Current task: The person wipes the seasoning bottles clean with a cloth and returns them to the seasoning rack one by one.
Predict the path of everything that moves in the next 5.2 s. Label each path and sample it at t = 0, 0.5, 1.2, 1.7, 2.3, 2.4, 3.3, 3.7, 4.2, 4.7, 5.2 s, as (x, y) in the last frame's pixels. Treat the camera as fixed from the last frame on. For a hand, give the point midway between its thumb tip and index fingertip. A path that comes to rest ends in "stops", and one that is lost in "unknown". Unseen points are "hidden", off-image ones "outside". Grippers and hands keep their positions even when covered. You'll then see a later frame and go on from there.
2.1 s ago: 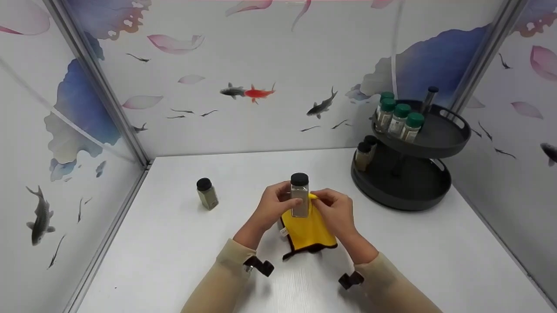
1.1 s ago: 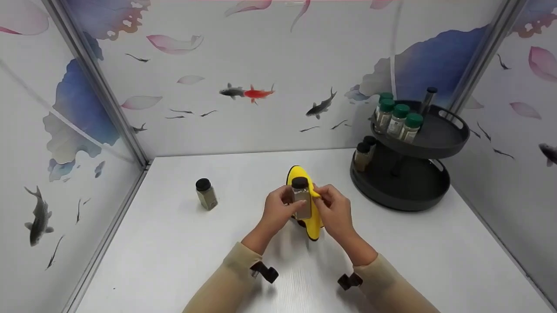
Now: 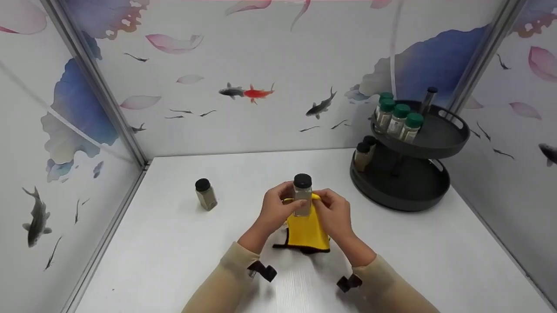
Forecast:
black-capped glass seasoning bottle: (302, 195) (309, 204) (305, 200) (307, 202) (306, 201) (305, 200) (289, 183) (300, 191) (310, 201) (302, 196) (297, 194)
yellow cloth with black trim: (307, 225) (319, 208) (315, 209) (317, 208) (316, 210) (316, 210) (299, 217) (307, 223) (320, 214) (313, 204) (311, 209)
left hand: (309, 192) (316, 200) (313, 197) (314, 199) (313, 198) (313, 198) (295, 180) (306, 188) (317, 199) (309, 193) (302, 192)
right hand: (316, 196) (326, 187) (321, 190) (322, 189) (321, 189) (320, 190) (308, 200) (315, 195) (325, 189) (317, 194) (319, 192)

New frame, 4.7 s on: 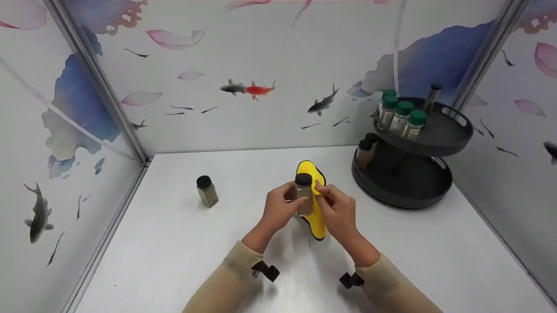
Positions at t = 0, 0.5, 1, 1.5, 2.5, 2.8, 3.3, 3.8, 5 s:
black-capped glass seasoning bottle: (304, 194) (298, 192) (288, 197) (284, 199) (280, 202) (282, 201) (301, 200) (309, 205) (306, 202)
yellow cloth with black trim: (314, 202) (313, 207) (333, 192) (337, 192) (333, 193) (333, 194) (324, 203) (321, 210) (316, 212)
left hand: (311, 190) (304, 189) (293, 196) (289, 199) (288, 202) (290, 201) (311, 198) (318, 203) (314, 200)
right hand: (318, 191) (320, 189) (347, 174) (354, 171) (350, 172) (348, 172) (335, 179) (324, 186) (321, 189)

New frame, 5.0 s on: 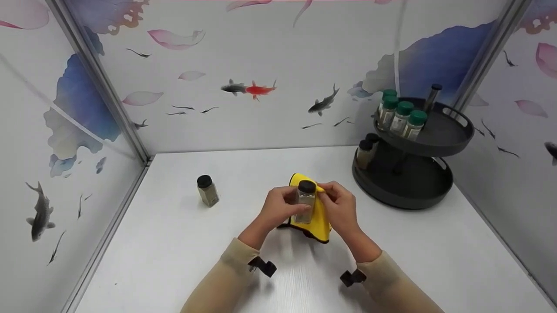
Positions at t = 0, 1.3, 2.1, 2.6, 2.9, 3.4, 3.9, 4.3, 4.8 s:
black-capped glass seasoning bottle: (305, 202) (309, 202) (302, 194) (285, 181) (291, 184) (308, 199) (305, 198) (298, 192) (298, 192)
yellow cloth with black trim: (316, 212) (321, 211) (313, 201) (296, 216) (299, 222) (319, 213) (315, 199) (310, 199) (308, 206)
left hand: (314, 200) (318, 201) (310, 189) (292, 177) (299, 182) (316, 197) (314, 193) (307, 187) (307, 188)
right hand: (321, 189) (324, 187) (317, 191) (303, 202) (308, 198) (323, 188) (320, 189) (311, 197) (314, 196)

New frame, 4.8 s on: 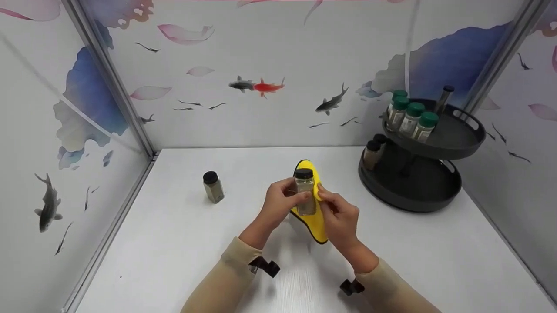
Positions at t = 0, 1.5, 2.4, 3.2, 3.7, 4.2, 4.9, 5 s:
black-capped glass seasoning bottle: (305, 191) (301, 185) (315, 200) (296, 187) (290, 183) (291, 199) (288, 202) (287, 202)
yellow cloth with black trim: (315, 205) (308, 221) (326, 205) (307, 210) (305, 221) (344, 198) (340, 201) (339, 202)
left hand: (314, 188) (308, 182) (323, 195) (303, 182) (296, 182) (296, 199) (297, 201) (297, 204)
right hand: (321, 196) (319, 197) (329, 188) (310, 202) (320, 195) (360, 173) (358, 174) (356, 175)

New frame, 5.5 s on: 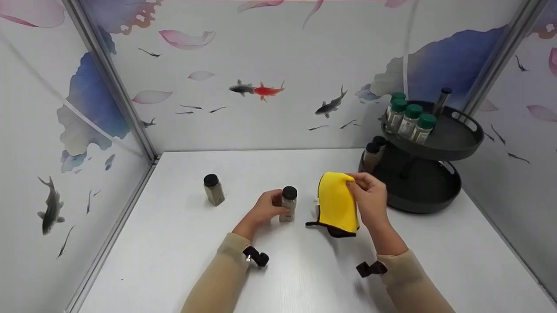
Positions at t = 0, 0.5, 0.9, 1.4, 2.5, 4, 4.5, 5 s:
black-capped glass seasoning bottle: (288, 203) (303, 200) (313, 204) (310, 200) (308, 200) (292, 185) (304, 190) (315, 205)
yellow cloth with black trim: (337, 203) (330, 205) (324, 217) (323, 211) (322, 211) (305, 219) (313, 229) (328, 221)
left hand: (296, 204) (311, 199) (321, 201) (317, 199) (316, 199) (298, 181) (310, 187) (323, 202)
right hand: (351, 178) (340, 183) (329, 189) (327, 191) (324, 193) (310, 204) (319, 198) (329, 190)

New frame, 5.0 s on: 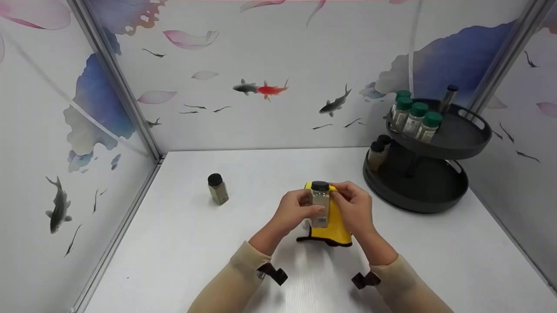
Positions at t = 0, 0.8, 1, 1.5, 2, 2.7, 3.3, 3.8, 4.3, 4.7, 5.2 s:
black-capped glass seasoning bottle: (319, 204) (303, 190) (298, 185) (303, 186) (317, 202) (317, 202) (304, 188) (301, 187) (308, 191) (301, 187) (307, 191)
yellow cloth with black trim: (332, 220) (316, 215) (312, 218) (314, 225) (330, 217) (329, 216) (315, 221) (312, 228) (314, 227) (315, 228) (323, 225)
left hand: (327, 201) (310, 186) (303, 181) (309, 183) (325, 200) (323, 199) (308, 184) (308, 186) (316, 191) (309, 187) (315, 192)
right hand: (333, 189) (318, 198) (314, 201) (319, 197) (335, 188) (330, 190) (330, 193) (325, 196) (328, 195) (326, 195) (333, 192)

